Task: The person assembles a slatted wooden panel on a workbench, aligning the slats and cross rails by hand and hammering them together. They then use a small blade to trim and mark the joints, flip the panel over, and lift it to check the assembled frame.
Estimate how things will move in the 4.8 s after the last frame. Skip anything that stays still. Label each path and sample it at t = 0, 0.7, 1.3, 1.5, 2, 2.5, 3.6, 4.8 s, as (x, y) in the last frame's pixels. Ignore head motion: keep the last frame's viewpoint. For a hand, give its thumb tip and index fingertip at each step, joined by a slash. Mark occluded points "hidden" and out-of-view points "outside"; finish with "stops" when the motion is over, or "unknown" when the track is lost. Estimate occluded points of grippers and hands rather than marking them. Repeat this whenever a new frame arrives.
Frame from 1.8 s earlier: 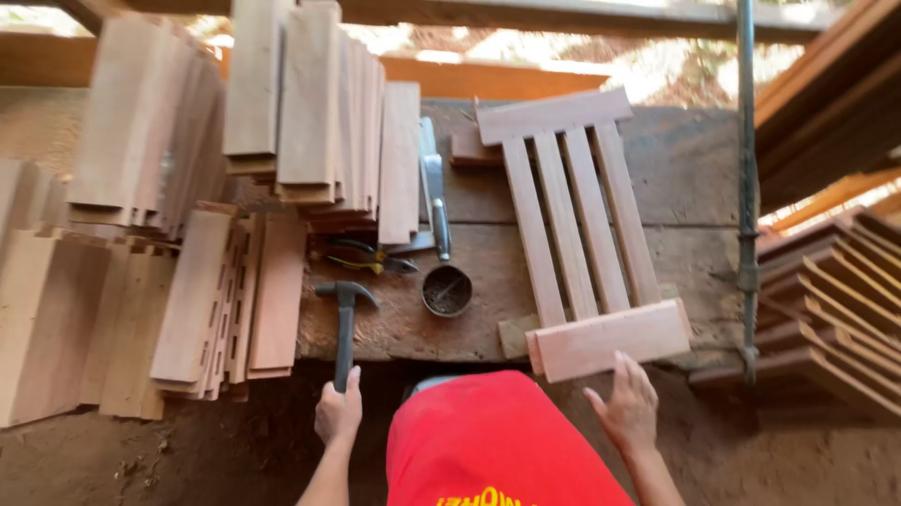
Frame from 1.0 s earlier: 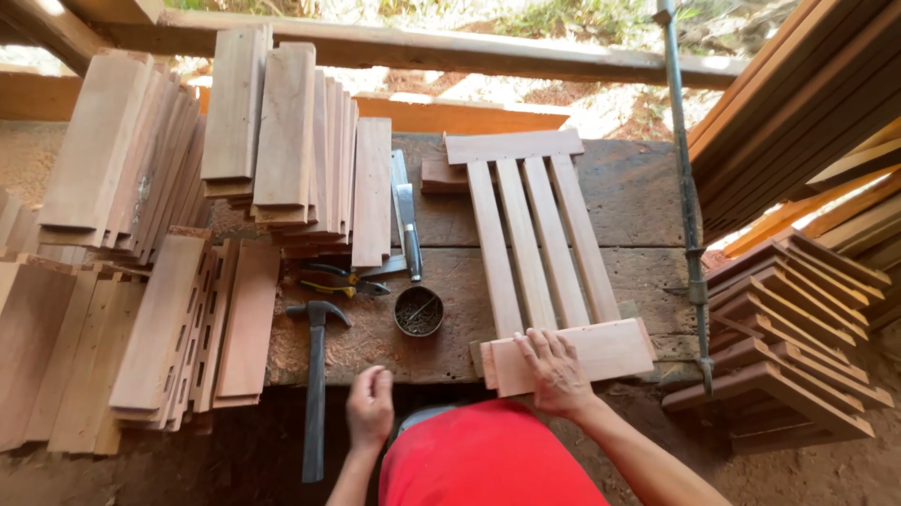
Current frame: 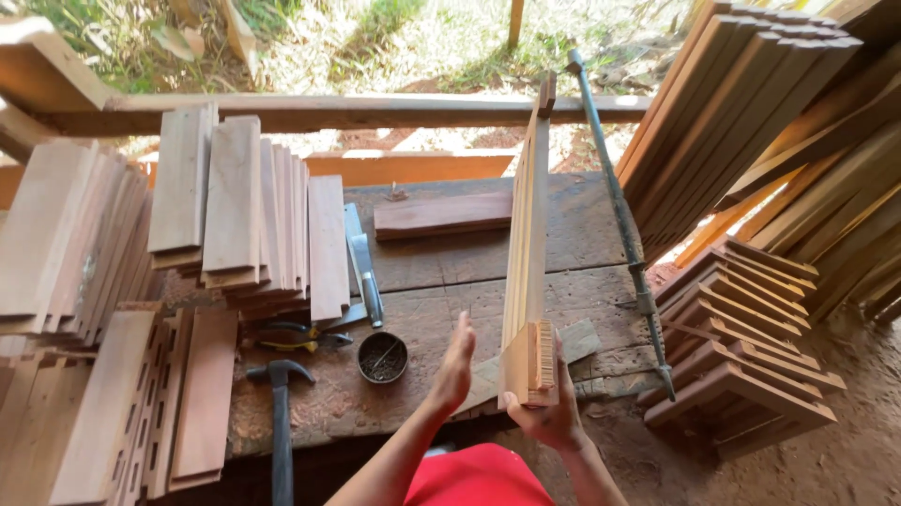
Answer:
slatted wooden panel: (529, 253) (565, 188) (576, 199) (583, 205) (602, 232) (589, 285) (497, 268) (497, 268)
left hand: (469, 333)/(464, 314) (553, 333)/(536, 262) (563, 337)/(549, 265) (573, 345)/(555, 273) (520, 257)/(503, 268) (542, 279)/(540, 294) (522, 301)/(511, 283) (542, 292)/(528, 268)
right hand: (513, 395)/(551, 337) (549, 242)/(569, 222) (574, 246)/(598, 226) (578, 240)/(600, 240) (606, 333)/(637, 316) (644, 425)/(652, 400) (531, 280)/(561, 260) (551, 271)/(554, 267)

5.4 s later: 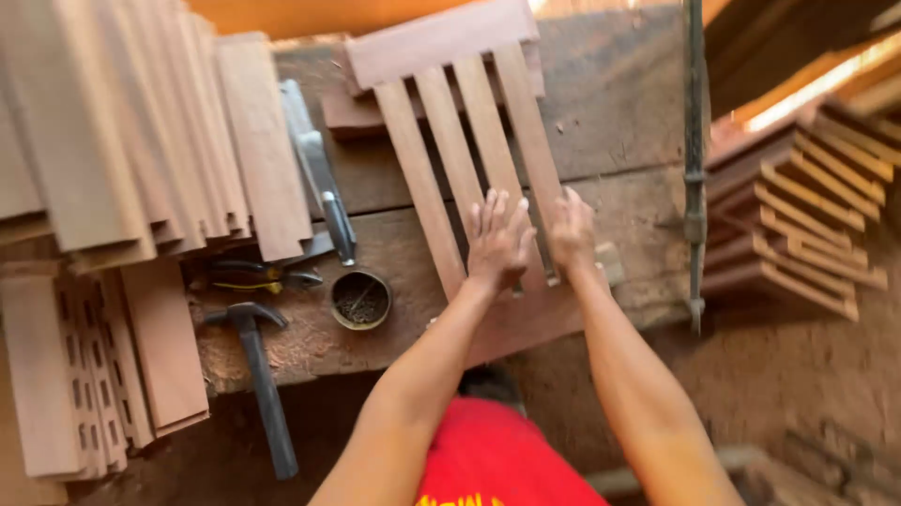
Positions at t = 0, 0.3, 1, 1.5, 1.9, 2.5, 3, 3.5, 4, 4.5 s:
slatted wooden panel: (479, 176) (479, 176) (479, 176) (479, 176) (479, 176) (479, 176) (479, 176) (479, 176) (486, 200) (479, 208)
claw hammer with black handle: (265, 382) (265, 382) (342, 383) (568, 399) (559, 381) (579, 377) (580, 367) (585, 373) (566, 418) (538, 405)
left hand: (533, 229)/(524, 201) (318, 371)/(281, 362) (363, 469)/(359, 461) (523, 260)/(519, 227) (539, 250)/(529, 210) (537, 253)/(527, 212) (535, 252)/(525, 212) (534, 253)/(524, 213) (527, 261)/(519, 220) (508, 275)/(505, 235)
right hand: (559, 205)/(568, 187) (605, 372)/(594, 355) (409, 469)/(416, 399) (561, 381)/(554, 389) (554, 366)/(557, 370) (581, 362)/(565, 379) (577, 355)/(569, 367) (585, 355)/(573, 374) (564, 409)/(554, 421) (534, 394)/(533, 413)

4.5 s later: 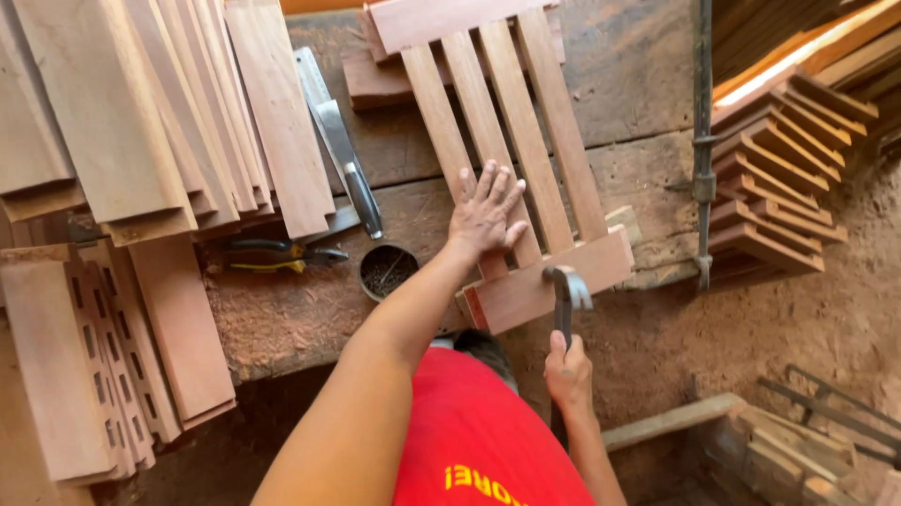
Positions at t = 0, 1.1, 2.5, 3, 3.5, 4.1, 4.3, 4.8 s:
slatted wooden panel: (503, 152) (503, 152) (503, 152) (495, 151) (493, 178) stops
claw hammer with black handle: (562, 344) (567, 335) (605, 290) (607, 287) (608, 284) (534, 95) (520, 124) (518, 108)
left hand: (522, 224)/(518, 184) (518, 231)/(514, 191) (421, 97)/(397, 103) (458, 136)/(453, 159) (452, 158)/(426, 162) (511, 150)/(485, 103) stops
right hand: (558, 335)/(555, 354) (567, 319)/(558, 334) (586, 290)/(596, 287) unknown

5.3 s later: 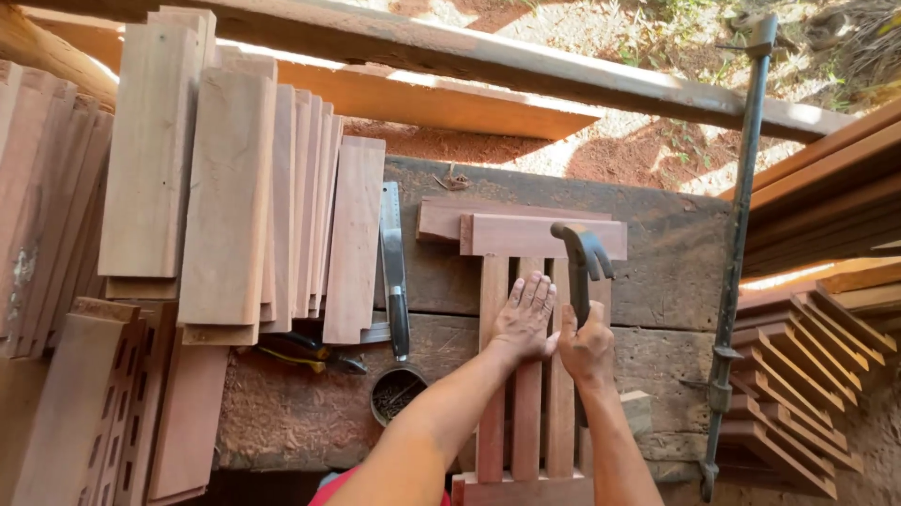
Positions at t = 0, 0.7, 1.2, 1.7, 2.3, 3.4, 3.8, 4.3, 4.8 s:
slatted wooden panel: (542, 360) (542, 360) (542, 360) (542, 360) (542, 360) (610, 478) (637, 470) (637, 473) (646, 482)
claw hammer with black handle: (580, 312) (555, 311) (649, 313) (613, 320) outside outside outside outside outside
left hand: (556, 336)/(548, 288) (548, 323)/(547, 287) (562, 335)/(546, 285) (561, 332)/(545, 282) (497, 398)/(493, 389) outside outside outside outside
right hand: (564, 307)/(574, 312) (545, 307)/(557, 310) (635, 304)/(641, 313) (601, 310)/(607, 317) outside outside outside outside outside

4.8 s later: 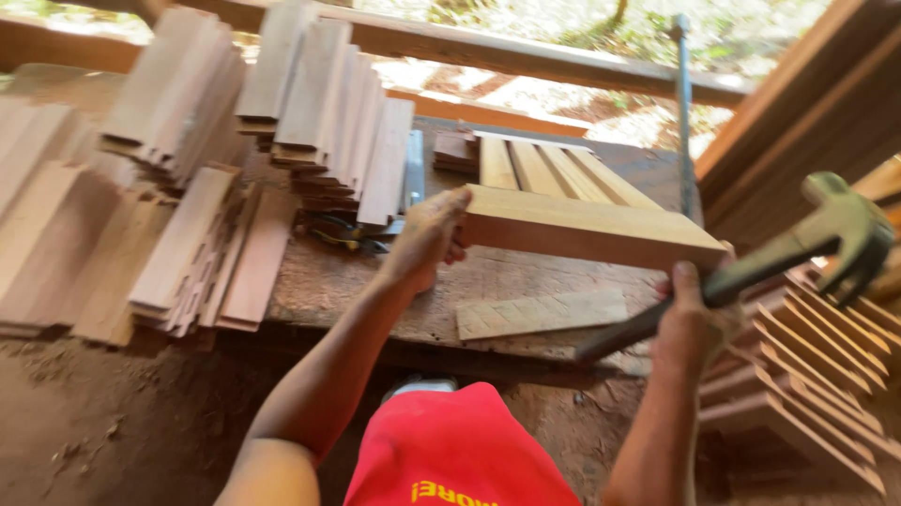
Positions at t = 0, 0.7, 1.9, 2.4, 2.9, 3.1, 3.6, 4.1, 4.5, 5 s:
slatted wooden panel: (560, 190) (565, 207) (563, 195) (570, 195) (534, 257) (529, 261) stops
claw hammer with black handle: (725, 284) (702, 312) (700, 314) (710, 312) (638, 392) (592, 403) (599, 468) (575, 471) (558, 411) (552, 408)
left hand: (464, 190)/(477, 209) (417, 185)/(470, 238) (413, 191)/(474, 238) (417, 185)/(479, 230) (465, 337)/(460, 351) (455, 332)/(448, 363) (451, 337)/(448, 359) (458, 344)/(455, 356) (474, 342)/(457, 361) (472, 344)/(453, 361)
right hand: (687, 265)/(722, 254) (712, 276)/(712, 273) (717, 277)/(696, 279) (725, 275)/(707, 280) (611, 395)/(633, 373) (578, 399)/(590, 388) (580, 463)/(582, 474) (561, 462)/(571, 457) (542, 387)/(547, 386) (539, 388)/(543, 390)

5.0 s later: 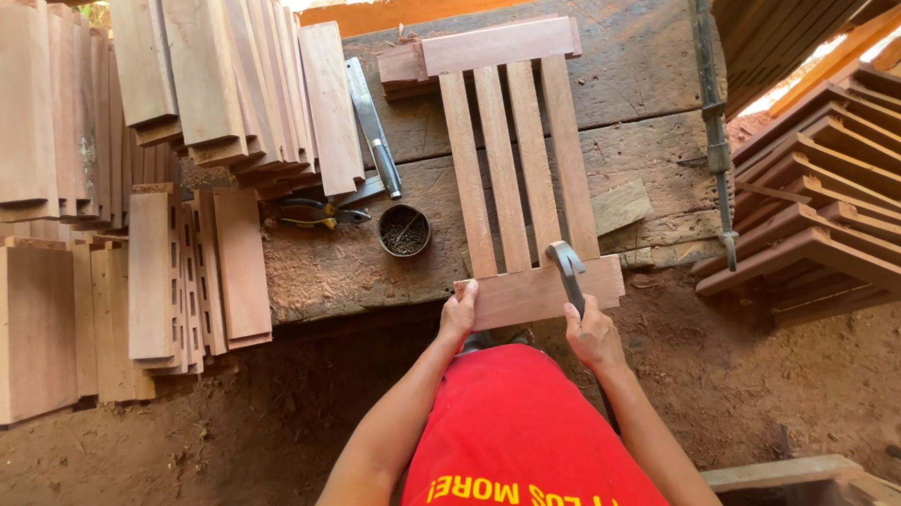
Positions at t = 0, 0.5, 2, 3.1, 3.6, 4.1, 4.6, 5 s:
claw hammer with black handle: (583, 320) (645, 379) (580, 349) (658, 374) (619, 325) (628, 345) (556, 340) (545, 330)
left hand: (481, 282)/(471, 298) (480, 294)/(464, 276) (543, 298)/(568, 237) (540, 296)/(549, 266) (537, 288)/(546, 263) (534, 303)/(538, 271) (487, 300)/(478, 309) (486, 301)/(477, 316)
right hand: (564, 306)/(570, 303) (630, 377)/(632, 373) (580, 293)/(570, 321) (640, 363)/(658, 330) (600, 305)/(610, 290) (612, 330)/(622, 315) (536, 333)/(540, 313) (528, 329)/(534, 315)

